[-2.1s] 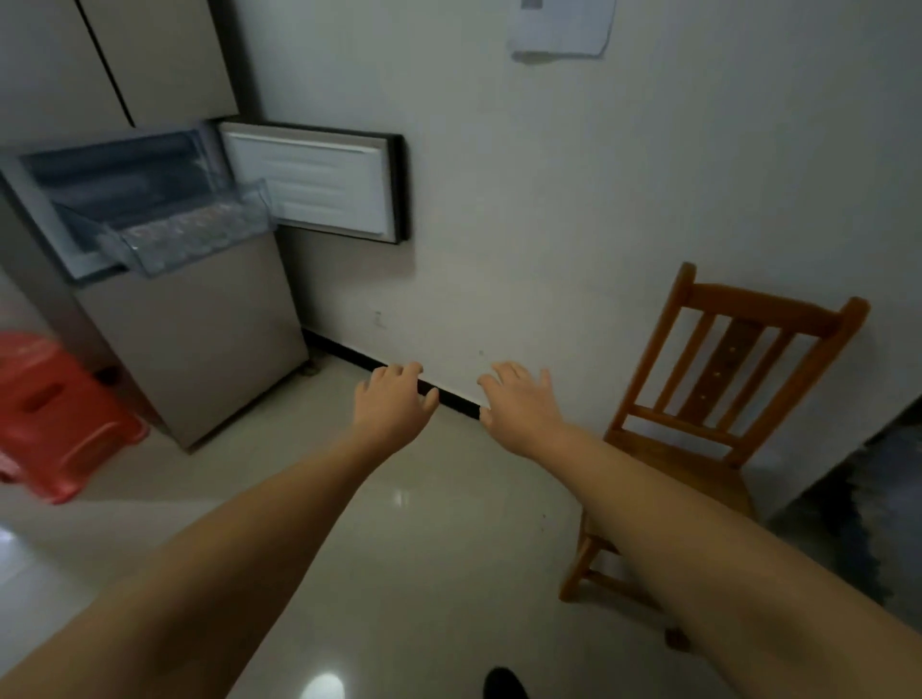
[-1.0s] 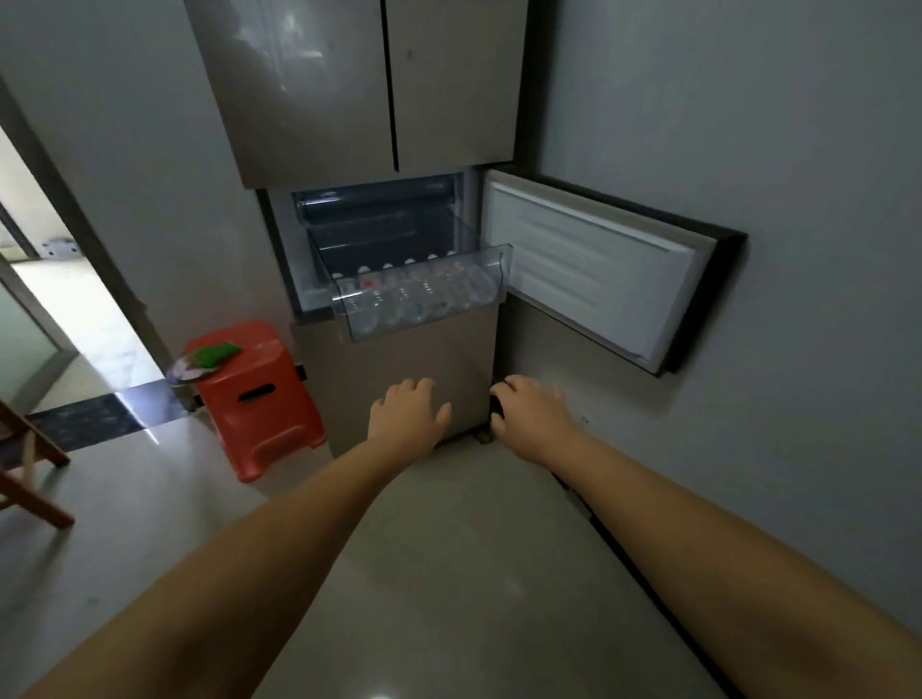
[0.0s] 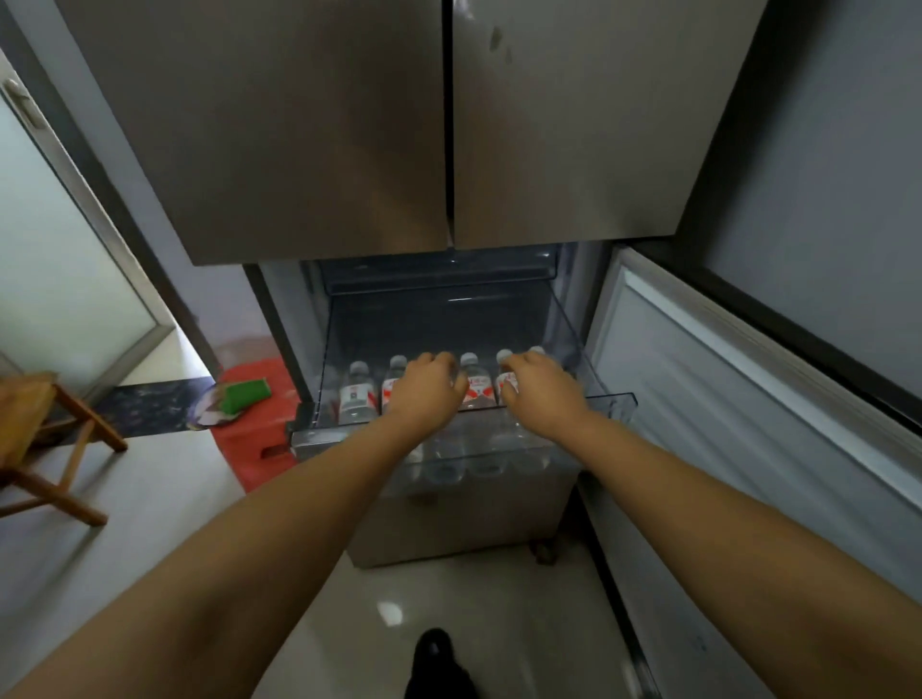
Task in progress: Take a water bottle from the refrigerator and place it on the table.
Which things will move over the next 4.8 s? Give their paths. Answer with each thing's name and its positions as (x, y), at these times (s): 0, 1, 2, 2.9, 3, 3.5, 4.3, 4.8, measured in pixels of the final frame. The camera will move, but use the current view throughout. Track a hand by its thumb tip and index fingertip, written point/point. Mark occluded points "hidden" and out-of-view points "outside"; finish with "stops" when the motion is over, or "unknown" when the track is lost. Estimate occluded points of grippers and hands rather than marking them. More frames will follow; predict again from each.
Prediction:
clear water bottle with red and white label: (444, 440) (441, 432) (444, 399) (493, 370) (509, 372) (597, 455) hidden hidden
clear water bottle with red and white label: (478, 401) (480, 416) (485, 383) (552, 367) (572, 372) (711, 539) hidden hidden
left hand: (463, 373)/(455, 365) (452, 368)/(444, 371) (453, 384)/(448, 383) (505, 317)/(518, 345) (523, 318)/(536, 348) (630, 446)/(626, 433) unknown
right hand: (504, 381)/(504, 364) (455, 358)/(465, 364) (466, 375)/(483, 359) (551, 306)/(528, 335) (571, 312)/(544, 339) (689, 481)/(741, 493) unknown

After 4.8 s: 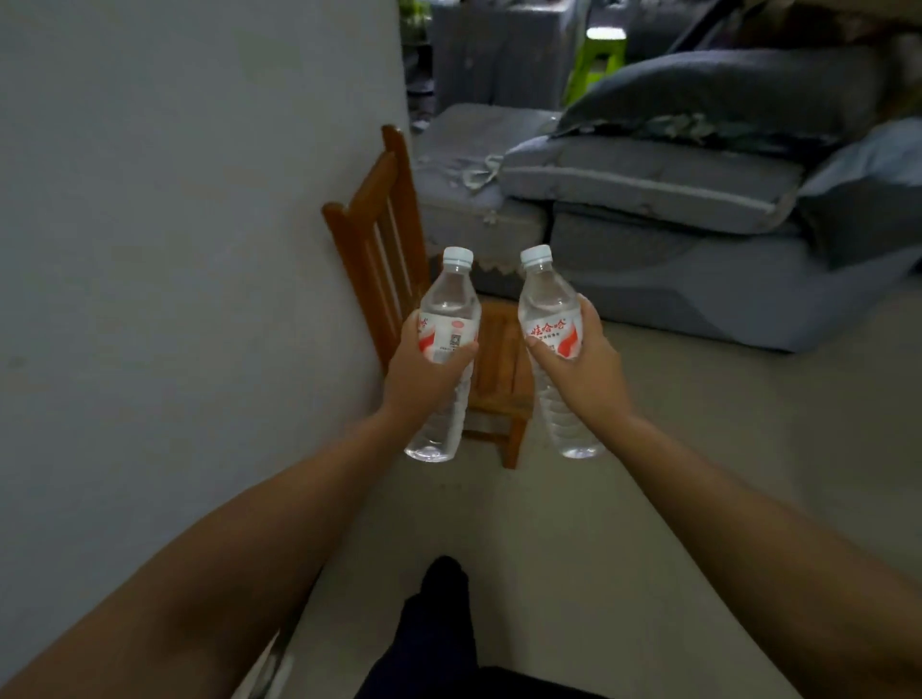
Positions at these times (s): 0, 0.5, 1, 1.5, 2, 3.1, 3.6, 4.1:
clear water bottle with red and white label: (444, 357) (600, 272) (828, 268) outside outside outside outside hidden
clear water bottle with red and white label: (559, 353) (694, 319) outside outside outside outside outside hidden
left hand: (472, 342)/(436, 310) (628, 274)/(609, 233) (860, 277)/(846, 245) outside outside outside outside unknown
right hand: (529, 337)/(568, 293) (674, 299)/(725, 283) (909, 305)/outside outside outside outside outside unknown

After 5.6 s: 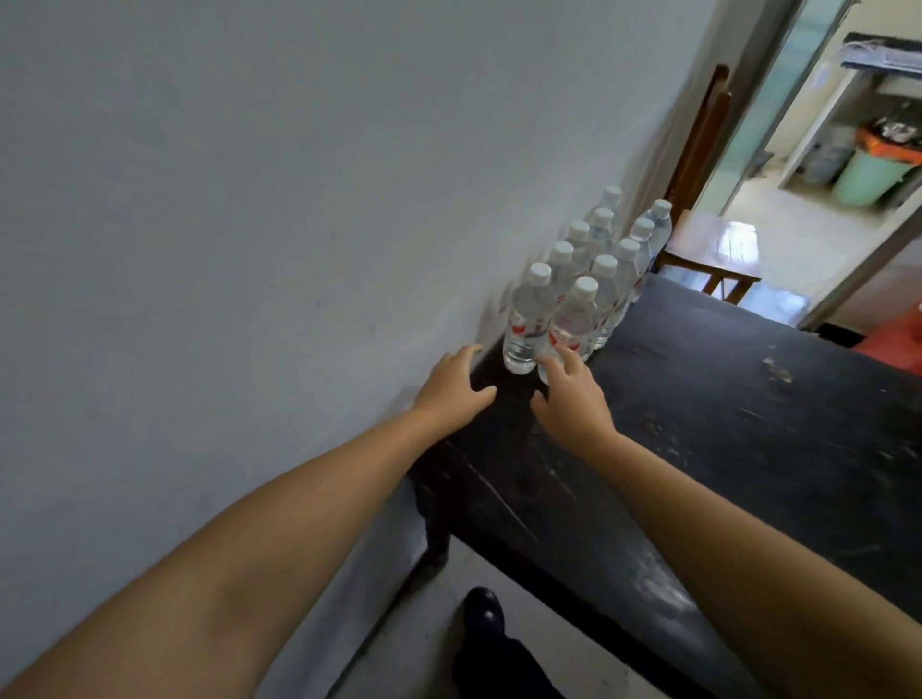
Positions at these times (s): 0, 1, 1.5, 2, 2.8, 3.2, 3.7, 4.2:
left hand: (494, 389)/(476, 347) outside unknown
right hand: (534, 394)/(540, 353) outside unknown

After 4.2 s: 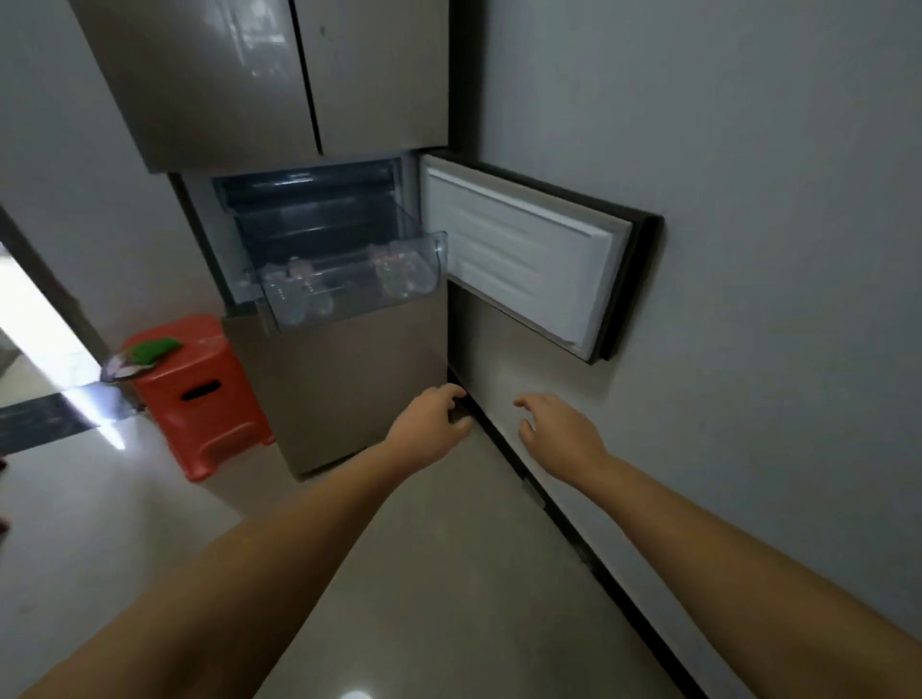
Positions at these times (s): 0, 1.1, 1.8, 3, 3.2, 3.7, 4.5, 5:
clear water bottle with red and white label: (389, 271) (389, 271) (385, 268) (359, 256) (355, 237) (366, 218) (495, 280) (673, 415)
clear water bottle with red and white label: (415, 267) (415, 267) (409, 268) (392, 269) (385, 248) (403, 222) (547, 309) (756, 511)
left hand: (468, 420)/(460, 391) (378, 231)/(378, 225) (400, 259)/(367, 261) (362, 238)/(364, 244) (352, 216)/(361, 222) (368, 190)/(379, 208) (504, 264)/(507, 249) (698, 409)/(706, 379)
right hand: (526, 419)/(519, 404) (399, 222)/(398, 219) (389, 243)/(400, 251) (383, 237)/(388, 248) (380, 215)/(375, 230) (389, 175)/(379, 201) (526, 262)/(544, 265) (746, 435)/(791, 461)

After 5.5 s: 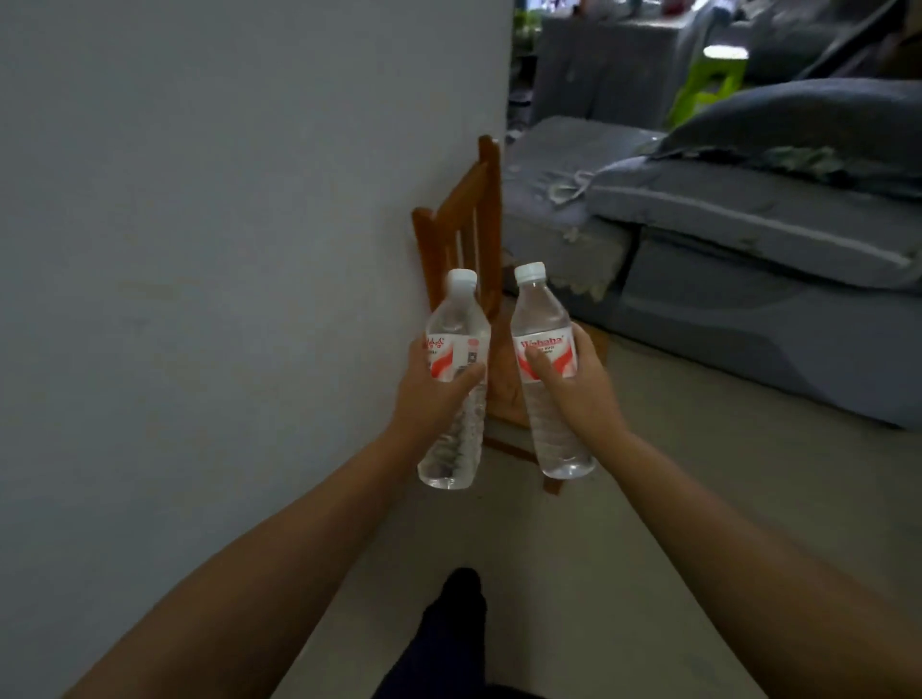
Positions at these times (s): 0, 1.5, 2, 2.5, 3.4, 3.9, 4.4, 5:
clear water bottle with red and white label: (455, 380) outside outside outside hidden hidden hidden hidden
clear water bottle with red and white label: (550, 372) outside outside outside hidden hidden hidden hidden
left hand: (480, 358)/(442, 330) outside outside outside unknown
right hand: (529, 346)/(552, 320) outside outside outside unknown

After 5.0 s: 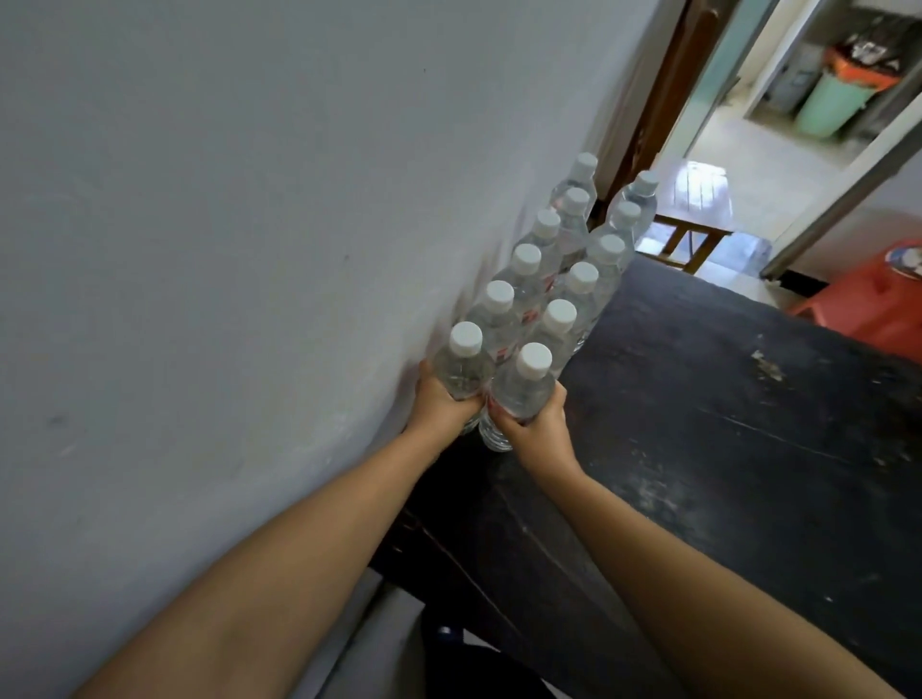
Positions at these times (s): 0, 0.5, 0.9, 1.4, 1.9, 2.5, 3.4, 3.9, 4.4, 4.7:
left hand: (501, 393)/(478, 371) (436, 433)/(396, 399) outside/(259, 674) outside unknown
right hand: (484, 404)/(532, 372) (480, 451)/(525, 408) (372, 653)/(382, 605) outside unknown

